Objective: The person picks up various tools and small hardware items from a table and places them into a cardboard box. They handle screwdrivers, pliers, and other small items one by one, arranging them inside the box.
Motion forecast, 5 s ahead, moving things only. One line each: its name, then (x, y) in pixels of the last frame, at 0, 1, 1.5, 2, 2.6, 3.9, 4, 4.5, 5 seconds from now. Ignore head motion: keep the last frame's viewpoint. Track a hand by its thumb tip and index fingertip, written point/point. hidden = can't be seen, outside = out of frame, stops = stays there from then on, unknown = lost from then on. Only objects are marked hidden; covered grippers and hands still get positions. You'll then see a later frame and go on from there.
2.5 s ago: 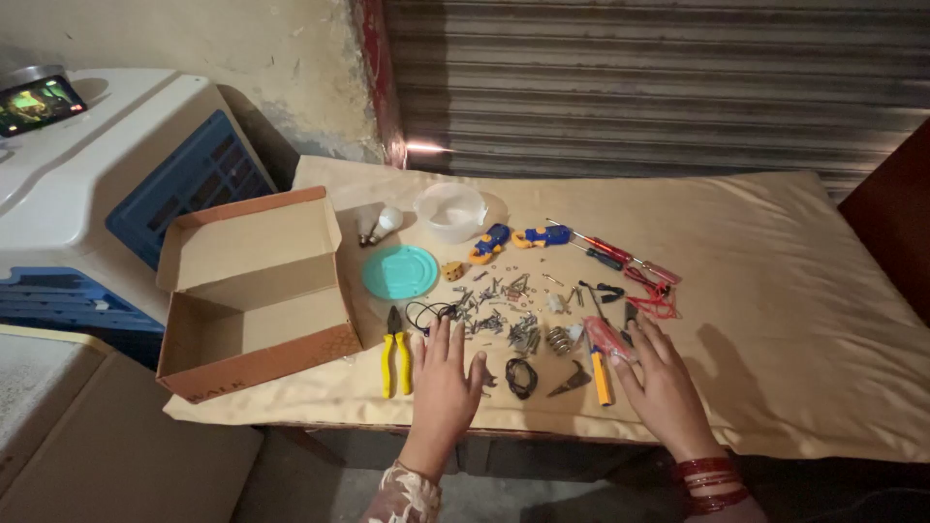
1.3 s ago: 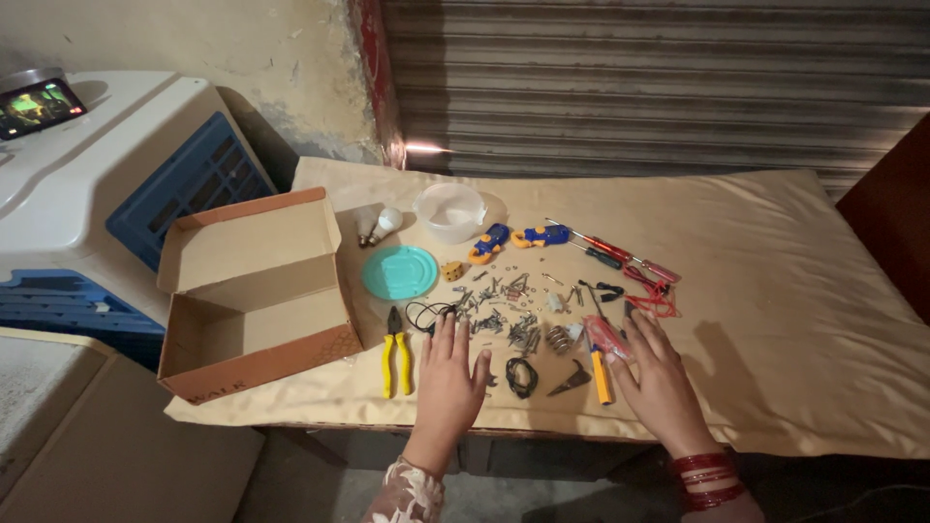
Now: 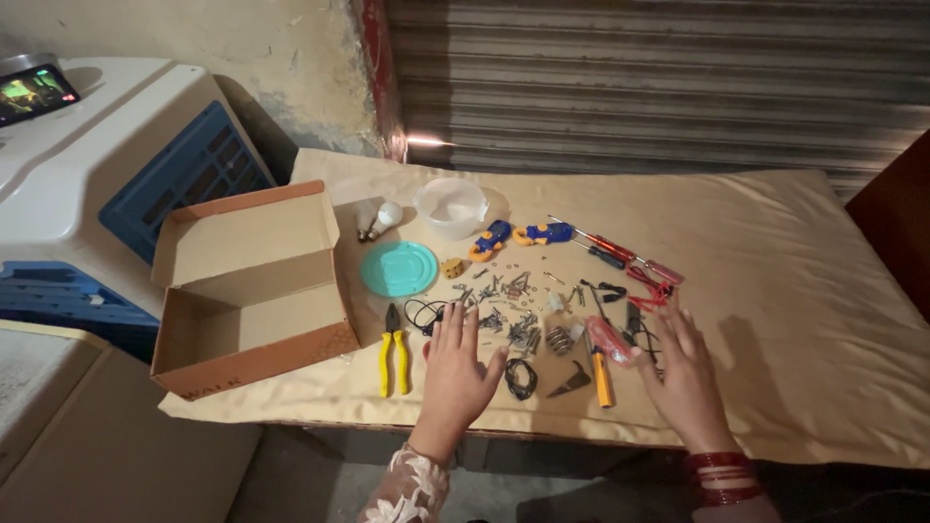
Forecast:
left hand: (504, 349)/(471, 306) (500, 354)/(467, 312) (504, 361)/(470, 320) (504, 362)/(470, 324) (493, 361)/(469, 322) (451, 428)/(441, 398) (453, 428)/(443, 402) (447, 425)/(442, 399) (424, 381)/(404, 337)
right hand: (636, 351)/(658, 313) (623, 356)/(641, 318) (628, 364)/(644, 323) (618, 366)/(635, 327) (644, 357)/(661, 321) (624, 425)/(629, 400) (623, 424)/(628, 398) (622, 424)/(627, 399) (553, 393)/(560, 365)

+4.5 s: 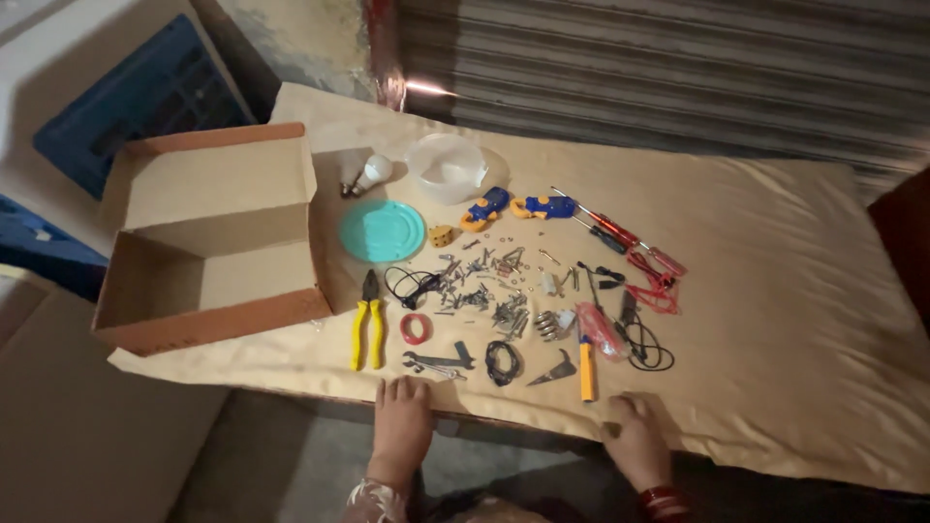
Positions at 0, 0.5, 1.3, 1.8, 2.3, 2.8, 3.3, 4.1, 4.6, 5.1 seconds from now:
left hand: (426, 413)/(422, 384) (405, 363)/(387, 315) (393, 372)/(385, 317) (390, 370)/(391, 309) (391, 366)/(388, 315) (400, 350)/(391, 304) (413, 315)/(398, 290) (443, 340)/(424, 292) stops
right hand: (606, 424)/(614, 400) (539, 389)/(550, 361) (508, 394)/(523, 365) (510, 394)/(522, 367) (541, 336)/(546, 317) (561, 323)/(570, 305) (561, 342)/(565, 315) (564, 346)/(563, 319) stops

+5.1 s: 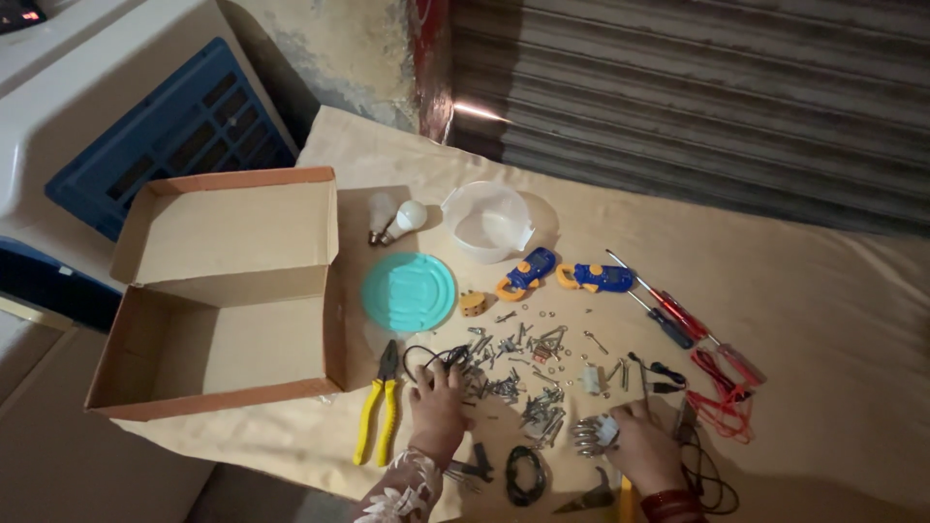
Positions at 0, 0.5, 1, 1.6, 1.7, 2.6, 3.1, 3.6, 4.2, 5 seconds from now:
left hand: (469, 426)/(452, 365) (471, 425)/(452, 364) (473, 422)/(451, 362) (545, 367)/(539, 322) (542, 376)/(540, 330) (472, 413)/(484, 383) (474, 406)/(484, 382) (473, 406)/(483, 383) (492, 424)/(499, 381) (575, 477)/(579, 421)
right hand: (609, 453)/(612, 418) (619, 439)/(617, 407) (664, 385)/(675, 365) (656, 393)/(670, 367) (653, 402)/(669, 376) (621, 459)/(638, 423) (615, 495)/(626, 472) (661, 505)/(678, 484) (716, 502)/(724, 490) (718, 521)/(748, 491)

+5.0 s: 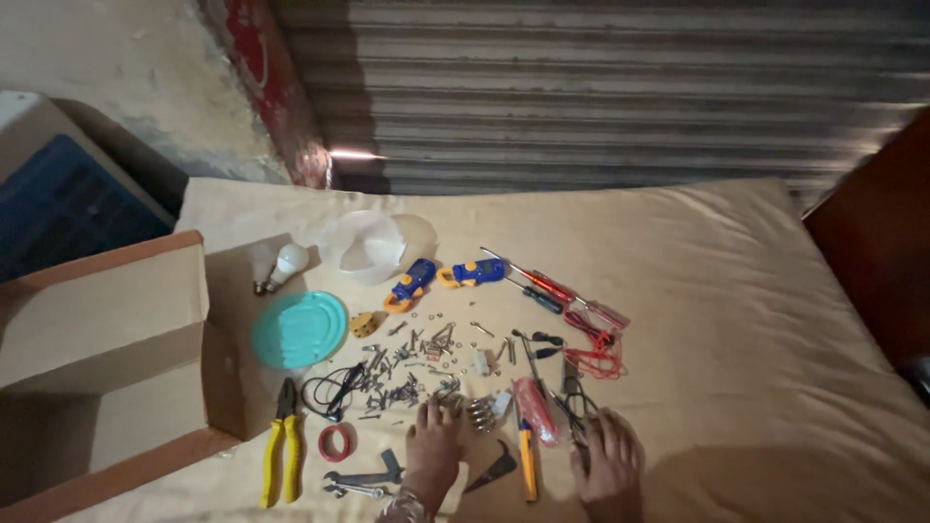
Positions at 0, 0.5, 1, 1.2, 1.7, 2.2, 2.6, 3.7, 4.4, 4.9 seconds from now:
left hand: (462, 452)/(456, 401) (462, 446)/(455, 396) (462, 444)/(447, 396) (463, 437)/(447, 393) (463, 435)/(448, 394) (413, 425)/(397, 401) (335, 461)/(317, 427) (262, 496)/(262, 468) (254, 500)/(254, 472) (271, 470)/(262, 453)
right hand: (573, 449)/(589, 416) (589, 441)/(592, 413) (557, 396)/(567, 366) (553, 405)/(562, 374) (561, 388)/(565, 366) (510, 386)/(511, 373) (472, 431)/(468, 409) (348, 491)/(353, 465) (364, 491)/(366, 469) (384, 460)/(386, 444)

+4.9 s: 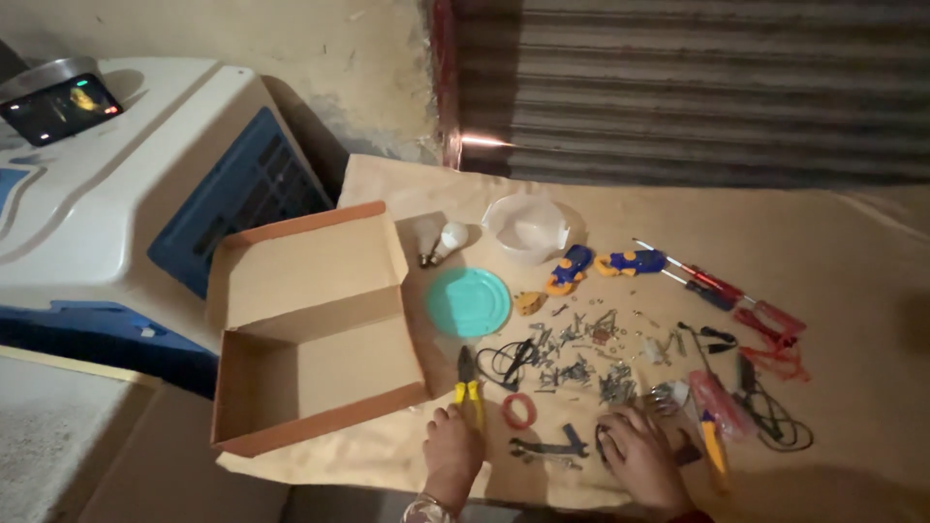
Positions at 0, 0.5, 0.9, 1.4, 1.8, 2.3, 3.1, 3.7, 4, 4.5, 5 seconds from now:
long red-handled screwdriver: (697, 275) (697, 275) (697, 275) (697, 275) (703, 280) (708, 286) (744, 296) (686, 302) (658, 299) (549, 301) (368, 332)
left hand: (469, 431)/(455, 414) (583, 412)/(572, 374) (619, 412)/(609, 378) (614, 423)/(609, 383) (609, 407)/(611, 383) (610, 413)/(609, 388) (631, 390)/(625, 371) (660, 291)/(654, 287) (628, 288)/(633, 292) (511, 291)/(520, 301) (347, 330)/(359, 335)
right hand: (603, 436)/(602, 421) (691, 398)/(690, 385) (755, 355)/(753, 343) (744, 292)/(745, 283) (732, 298)/(734, 292) (720, 314)/(724, 308) (766, 329)/(766, 319) (730, 323)/(725, 299) (722, 315)/(714, 287) (610, 320)/(612, 294) (408, 328)/(408, 317)

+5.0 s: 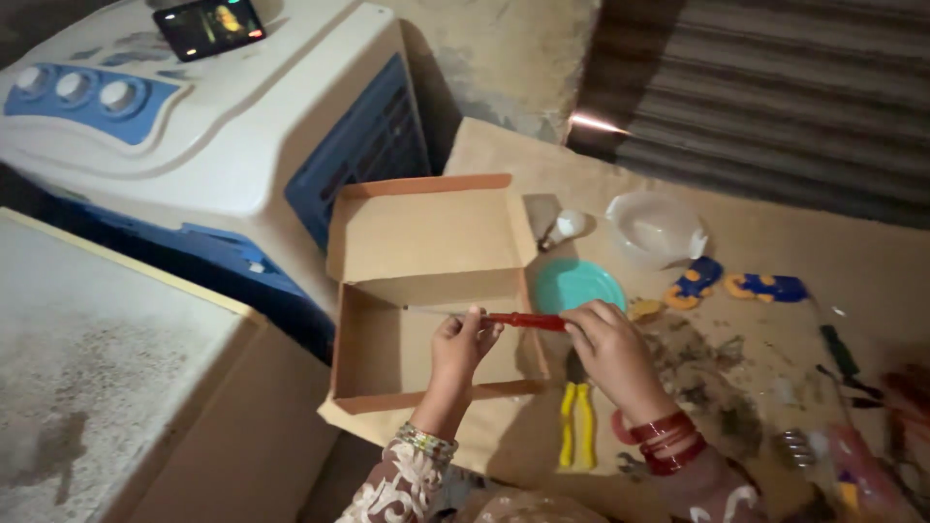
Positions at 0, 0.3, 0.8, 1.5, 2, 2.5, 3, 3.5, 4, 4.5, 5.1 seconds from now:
long red-handled screwdriver: (501, 318) (449, 326) (465, 322) (457, 302) stops
left hand: (473, 310)/(482, 317) (431, 324)/(442, 328) (442, 320)/(455, 320) (438, 298)/(452, 298) (450, 305)/(458, 302) (465, 305)/(479, 302) (474, 318)/(483, 313) (479, 314)/(488, 311) (546, 303)/(552, 295) (675, 366)/(680, 362) (769, 428)/(773, 403)
right hand: (567, 328)/(566, 316) (492, 345)/(491, 334) (484, 356)/(484, 353) (486, 356)/(485, 349) (488, 359)/(485, 351) (485, 359)/(487, 353) (490, 357)/(492, 351) (488, 356)/(491, 351) (559, 312)/(561, 300) (708, 366)/(708, 358) (927, 449)/(927, 441)

